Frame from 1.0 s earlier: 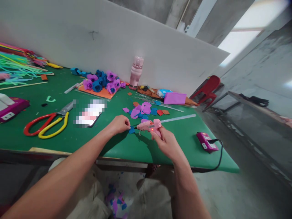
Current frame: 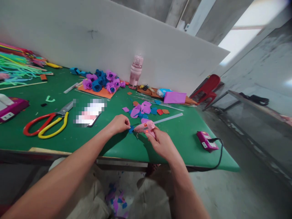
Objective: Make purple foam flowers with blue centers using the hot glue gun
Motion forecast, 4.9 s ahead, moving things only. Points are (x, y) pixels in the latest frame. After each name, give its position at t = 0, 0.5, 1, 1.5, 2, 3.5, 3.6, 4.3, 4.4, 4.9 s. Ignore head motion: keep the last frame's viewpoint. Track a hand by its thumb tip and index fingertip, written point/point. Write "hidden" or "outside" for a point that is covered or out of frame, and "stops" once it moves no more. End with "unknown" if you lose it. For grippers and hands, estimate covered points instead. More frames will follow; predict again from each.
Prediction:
pink hot glue gun: (147, 127) (168, 123) (168, 124) (172, 127) stops
blue foam petal: (131, 130) (133, 127) (137, 129) (139, 128) (147, 116) stops
left hand: (129, 128)/(129, 128) (132, 125)/(130, 126) (138, 128)/(134, 128) (139, 123)/(136, 124) (139, 116)/(137, 119) (145, 126)/(143, 126) stops
right hand: (147, 134)/(147, 133) (167, 127)/(166, 129) (163, 123)/(164, 125) (143, 125)/(142, 129) (150, 116)/(148, 120) (152, 115)/(149, 118) stops

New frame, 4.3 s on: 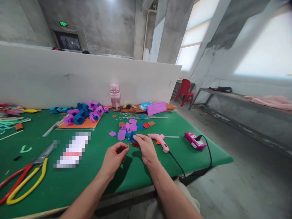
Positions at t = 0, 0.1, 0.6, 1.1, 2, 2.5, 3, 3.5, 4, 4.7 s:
blue foam petal: (132, 139) (132, 139) (132, 138) (132, 138) (126, 137) (123, 139) (123, 140) (121, 140) stops
thin wire stem: hidden hidden hidden hidden (124, 152) (123, 157) (123, 159) (123, 157) (121, 154) (120, 154)
left hand: (131, 148)/(129, 149) (131, 148)/(129, 149) (131, 149)/(129, 150) (131, 149)/(129, 150) (121, 141)/(122, 142) (121, 141)/(122, 141) (122, 142)/(122, 140) (121, 142)/(120, 142) stops
right hand: (133, 136)/(132, 139) (133, 136)/(132, 138) (133, 135)/(132, 138) (133, 135)/(131, 139) (124, 144)/(126, 140) (121, 146)/(123, 142) (121, 148)/(122, 143) (119, 147)/(121, 144) stops

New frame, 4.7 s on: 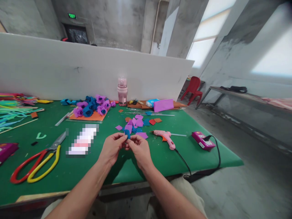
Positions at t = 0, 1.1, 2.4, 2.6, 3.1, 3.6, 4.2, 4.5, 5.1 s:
left hand: (130, 136)/(127, 137) (129, 136)/(126, 137) (128, 135)/(126, 138) (128, 135)/(126, 138) (128, 134)/(124, 138) (127, 134)/(127, 135) (128, 136)/(125, 139) (126, 136)/(119, 140) (126, 133)/(125, 136)
right hand: (126, 140)/(128, 140) (127, 139)/(128, 140) (126, 140)/(127, 142) (126, 140)/(127, 142) (126, 141)/(126, 142) (127, 139)/(127, 141) (125, 142)/(126, 144) stops

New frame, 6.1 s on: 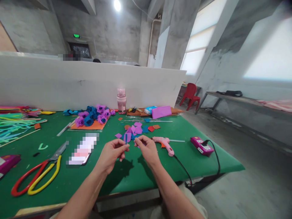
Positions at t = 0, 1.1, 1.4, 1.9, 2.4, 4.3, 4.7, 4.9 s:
blue foam petal: (126, 139) (134, 141) (135, 141) (135, 140) (135, 141) hidden hidden hidden
thin wire stem: (125, 151) (129, 156) (129, 160) (129, 158) (130, 158) (109, 143) stops
purple foam petal: (128, 137) (128, 137) (128, 137) (128, 137) (128, 137) (127, 138) (129, 130) (129, 130)
left hand: (131, 145)/(126, 147) (136, 149)/(133, 152) (136, 149)/(134, 153) (136, 149)/(133, 152) (136, 149)/(134, 152) (114, 136)/(115, 140) stops
right hand: (135, 140)/(133, 140) (134, 141)/(135, 143) (133, 143)/(134, 148) (134, 143)/(136, 147) (134, 143)/(132, 146) (130, 133)/(131, 134) (133, 129)/(134, 130) (127, 138)/(127, 138)

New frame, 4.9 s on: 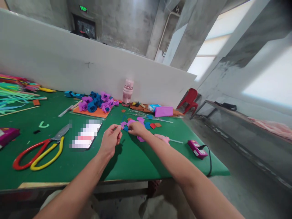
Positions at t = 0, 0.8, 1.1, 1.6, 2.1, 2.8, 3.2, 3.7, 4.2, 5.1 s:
pink hot glue gun: (164, 139) (164, 139) (164, 139) (164, 139) (164, 139) (164, 139) (164, 139) (165, 140) (167, 140) (148, 148)
blue foam petal: hidden (118, 118) (123, 121) (120, 119) (124, 123) (123, 122) (123, 121) (133, 143) stops
thin wire stem: (116, 131) (117, 131) (123, 135) (119, 133) (123, 136) (122, 135) (120, 133) (126, 147) stops
blue foam petal: (127, 128) (134, 127) (141, 134) (151, 137) (147, 136) (145, 135) (145, 141) (136, 154) (134, 153) (131, 154)
left hand: (123, 126)/(122, 129) (128, 129)/(124, 131) (135, 135)/(131, 134) (133, 132)/(129, 137) (134, 132)/(131, 136) (133, 131)/(131, 134) (133, 137)/(129, 136) (131, 147)/(129, 148) stops
right hand: (130, 130)/(129, 130) (130, 131)/(129, 131) (134, 137)/(132, 138) (141, 134)/(141, 137) (138, 137)/(139, 137) (139, 137)/(138, 138) (148, 159)/(144, 154) (167, 147)/(170, 150) (171, 143)/(166, 146) (150, 157)/(149, 159)

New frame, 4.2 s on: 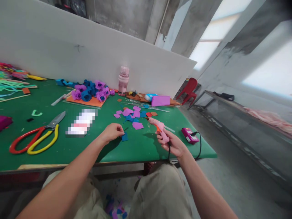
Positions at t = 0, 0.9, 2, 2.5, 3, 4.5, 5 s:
pink hot glue gun: (159, 127) (141, 134) (138, 134) (138, 134) (138, 134) (140, 133) (143, 131)
right hand: (163, 129)/(158, 133) (142, 142)/(141, 144) (141, 142)/(142, 144) (140, 142)/(142, 145) (140, 142)/(141, 144) (143, 140)/(142, 139) (145, 138)/(145, 139)

